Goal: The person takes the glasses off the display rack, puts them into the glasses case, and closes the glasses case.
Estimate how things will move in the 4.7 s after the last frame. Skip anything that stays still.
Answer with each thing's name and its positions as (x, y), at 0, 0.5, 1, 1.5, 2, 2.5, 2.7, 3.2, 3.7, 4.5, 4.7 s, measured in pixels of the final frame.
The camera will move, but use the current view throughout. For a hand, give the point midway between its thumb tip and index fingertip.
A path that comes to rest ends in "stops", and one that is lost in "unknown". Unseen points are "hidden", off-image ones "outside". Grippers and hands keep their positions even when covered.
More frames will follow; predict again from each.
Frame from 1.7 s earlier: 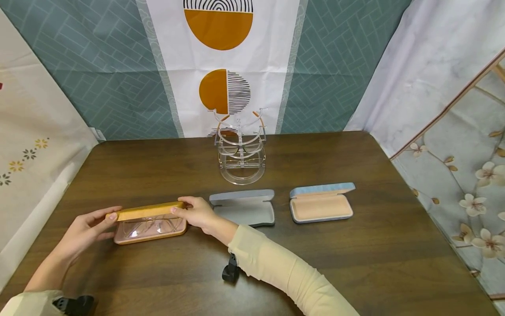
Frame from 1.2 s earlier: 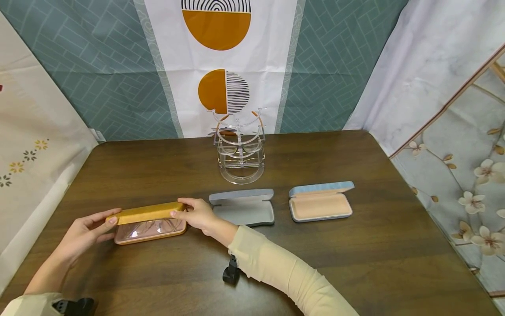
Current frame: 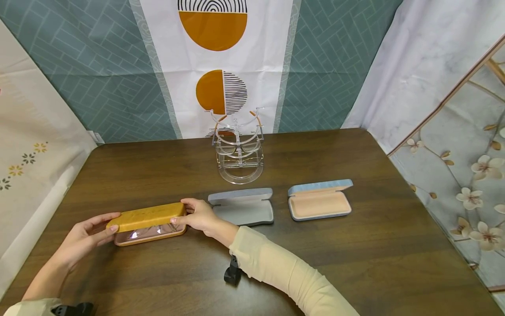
yellow glasses case: (148, 223) (149, 224) (147, 226) (146, 228) (139, 230) stops
left hand: (117, 222) (118, 224) (118, 228) (115, 226) (113, 221) (128, 221) (132, 221) (147, 219) (165, 218) (192, 208) (194, 203)
right hand: (173, 211) (174, 214) (174, 218) (174, 218) (172, 217) (176, 215) (180, 214) (190, 213) (205, 211) (233, 198) (236, 194)

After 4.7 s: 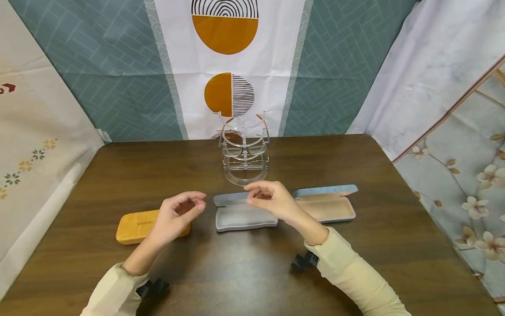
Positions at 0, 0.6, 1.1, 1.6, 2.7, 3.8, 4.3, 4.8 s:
left hand: (202, 203) (208, 183) (209, 170) (211, 159) (214, 142) (219, 140) stops
right hand: (243, 195) (256, 173) (262, 164) (264, 155) (268, 138) stops

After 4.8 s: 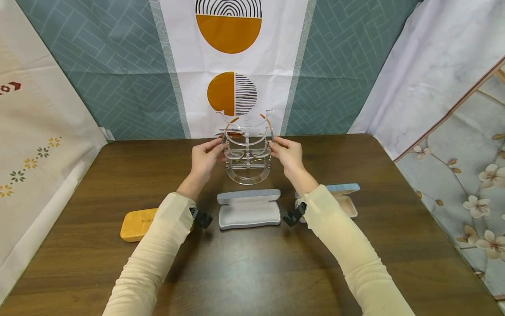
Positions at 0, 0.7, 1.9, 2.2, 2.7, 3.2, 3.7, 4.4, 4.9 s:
gray glasses with orange temple tips: (247, 151) (247, 156) (247, 163) (247, 165) (247, 169) (247, 173) (248, 177) (250, 183) (250, 190)
left hand: (221, 142) (218, 147) (217, 155) (216, 157) (216, 160) (215, 164) (215, 168) (217, 178) (217, 185)
right hand: (270, 140) (269, 145) (271, 153) (271, 155) (272, 158) (273, 163) (275, 166) (278, 173) (279, 178)

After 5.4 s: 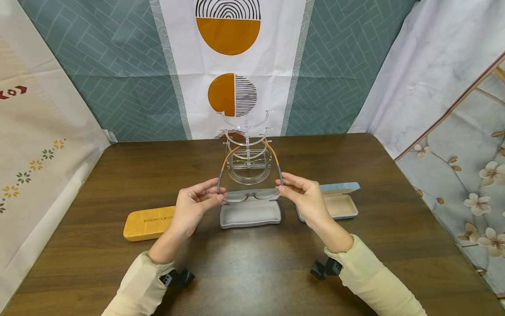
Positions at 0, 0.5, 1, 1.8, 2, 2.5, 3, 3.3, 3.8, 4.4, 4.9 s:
left hand: (218, 189) (219, 191) (220, 193) stops

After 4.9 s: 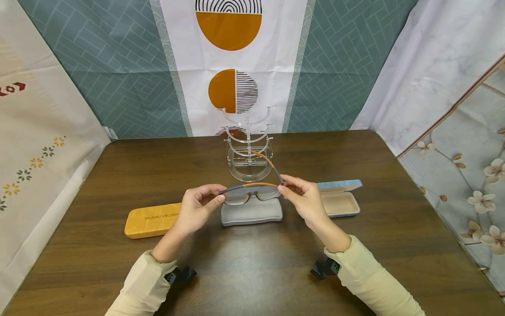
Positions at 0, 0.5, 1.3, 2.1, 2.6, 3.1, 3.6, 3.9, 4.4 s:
left hand: (223, 194) (223, 195) (222, 194) (219, 191) (221, 191) (221, 190) (224, 193) (227, 197) (232, 202)

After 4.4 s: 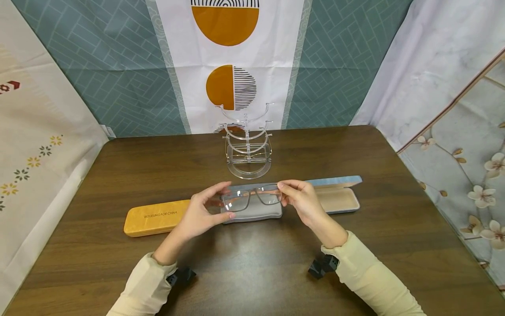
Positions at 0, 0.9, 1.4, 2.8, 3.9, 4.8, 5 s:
left hand: (231, 200) (228, 201) (227, 201) (228, 209) stops
right hand: (274, 186) (275, 187) (274, 194) (272, 202) (272, 206) stops

